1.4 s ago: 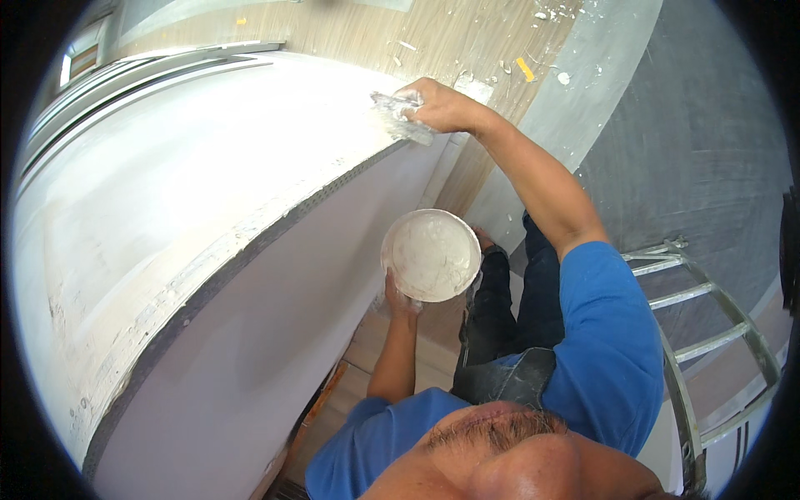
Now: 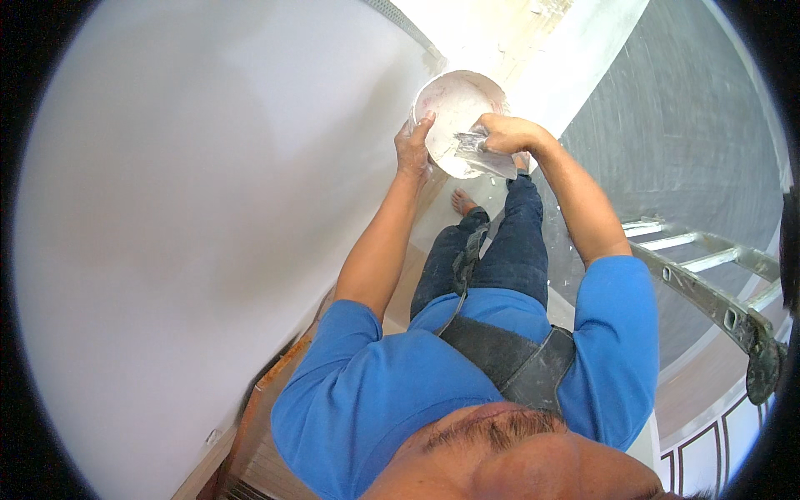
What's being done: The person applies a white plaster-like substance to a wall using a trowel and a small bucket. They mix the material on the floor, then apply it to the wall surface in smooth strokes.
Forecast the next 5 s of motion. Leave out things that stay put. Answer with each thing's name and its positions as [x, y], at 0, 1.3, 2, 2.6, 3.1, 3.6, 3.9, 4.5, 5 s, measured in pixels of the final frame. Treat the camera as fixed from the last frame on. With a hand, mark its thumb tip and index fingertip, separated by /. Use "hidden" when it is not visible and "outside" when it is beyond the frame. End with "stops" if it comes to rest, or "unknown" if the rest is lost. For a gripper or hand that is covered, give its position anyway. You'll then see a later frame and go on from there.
small round plaster bucket: [459, 120] [399, 217] [400, 219] [405, 217] [407, 211] [408, 205] stops
plaster-covered metal trowel: [482, 155] [440, 67] [425, 68] [398, 43] [448, 78] [418, 64] [418, 45] [412, 61] [387, 26]
left hand: [431, 115]/[433, 109] [362, 227]/[375, 219] stops
right hand: [485, 150]/[481, 144] [434, 76]/[443, 67] [425, 88]/[432, 70] [385, 64]/[393, 39] [446, 72]/[447, 66] [425, 75]/[424, 76] [414, 69]/[418, 47] [406, 88]/[410, 65] [390, 47]/[387, 31]

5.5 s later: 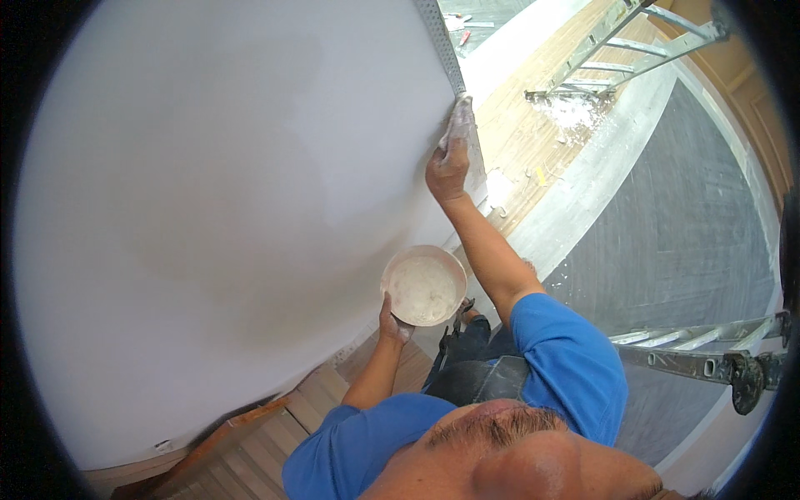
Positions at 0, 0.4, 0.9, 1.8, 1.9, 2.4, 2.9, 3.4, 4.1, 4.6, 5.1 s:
small round plaster bucket: [424, 285] [426, 280] [430, 275] [428, 280] [431, 276] [435, 269] [435, 266] [440, 265] [468, 227] [515, 172] [524, 172]
plaster-covered metal trowel: [459, 125] [471, 163] [451, 120] [447, 151] [462, 158] [451, 114] [442, 86] [463, 133] [518, 156] [545, 229] [605, 259]
left hand: [387, 292]/[404, 283] [388, 287]/[406, 278] [392, 283]/[411, 271] [390, 287]/[408, 276] [392, 284]/[411, 273] [395, 279]/[413, 269] [393, 276]/[412, 260] [398, 275]/[420, 258] [415, 239]/[440, 215] [479, 174]/[485, 153] [494, 165]/[501, 150]
right hand: [445, 142]/[456, 114] [471, 165]/[474, 151] [451, 144]/[448, 124] [445, 171]/[446, 142] [461, 185]/[461, 160] [454, 123]/[453, 103] [431, 105]/[443, 68] [462, 130]/[467, 106] [546, 166]/[535, 145] [553, 256]/[528, 228] [608, 284]/[591, 261]

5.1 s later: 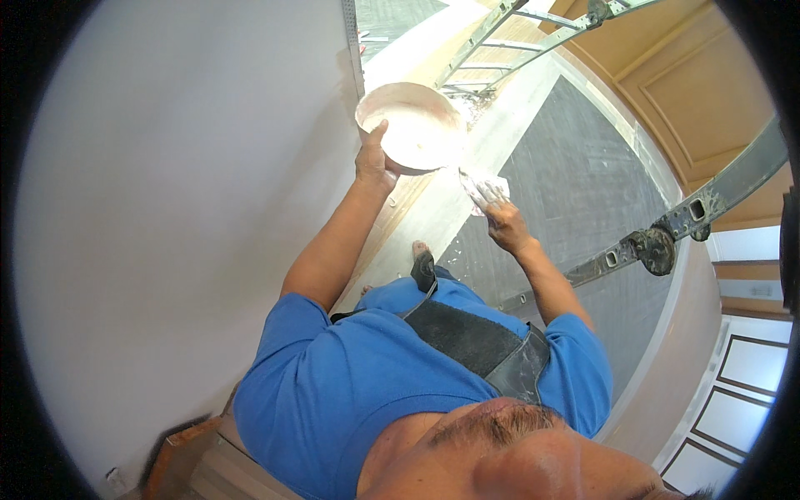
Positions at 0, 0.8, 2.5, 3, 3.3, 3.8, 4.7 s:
small round plaster bucket: [410, 127] [418, 147] [352, 215] stops
plaster-covered metal trowel: [485, 190] [439, 183] [338, 59] [348, 32] [344, 21] [321, 43] [360, 46]
left hand: [387, 120]/[391, 117] [403, 133]/[392, 131] [312, 209]/[336, 207] [311, 207]/[335, 202] [308, 207]/[334, 202] [306, 210]/[328, 204] [304, 212]/[327, 204]
right hand: [493, 212]/[473, 192] [434, 175]/[436, 180] [330, 95]/[335, 60] [341, 31]/[339, 22] [340, 37]/[350, 5] [317, 66]/[323, 33] [353, 66]/[363, 39]

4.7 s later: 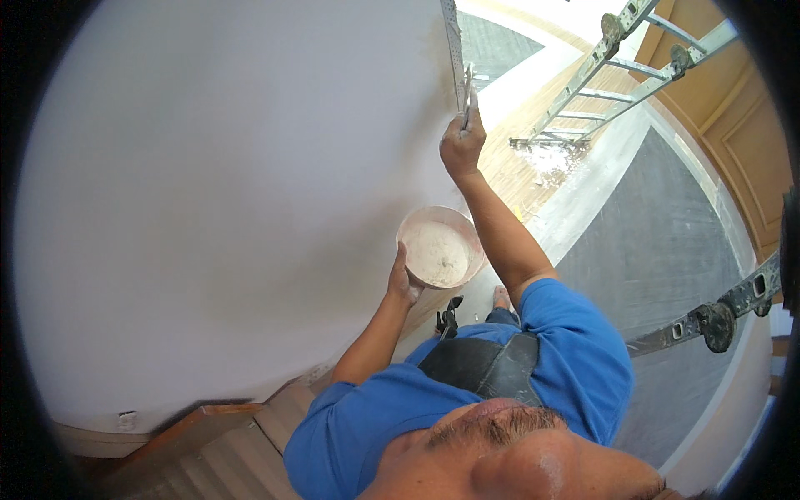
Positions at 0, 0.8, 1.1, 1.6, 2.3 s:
small round plaster bucket: [441, 247] [439, 247] [441, 247] [456, 208] [507, 171]
plaster-covered metal trowel: [468, 92] [467, 145] [452, 90] [499, 194] [587, 216]
left hand: [399, 242]/[422, 237] [400, 241]/[422, 236] [401, 242]/[422, 236] [418, 209]/[438, 204] [476, 160]/[485, 160]
right hand: [460, 112]/[471, 86] [461, 147]/[474, 126] [442, 94]/[449, 79] [512, 218]/[500, 197] [584, 242]/[583, 226]

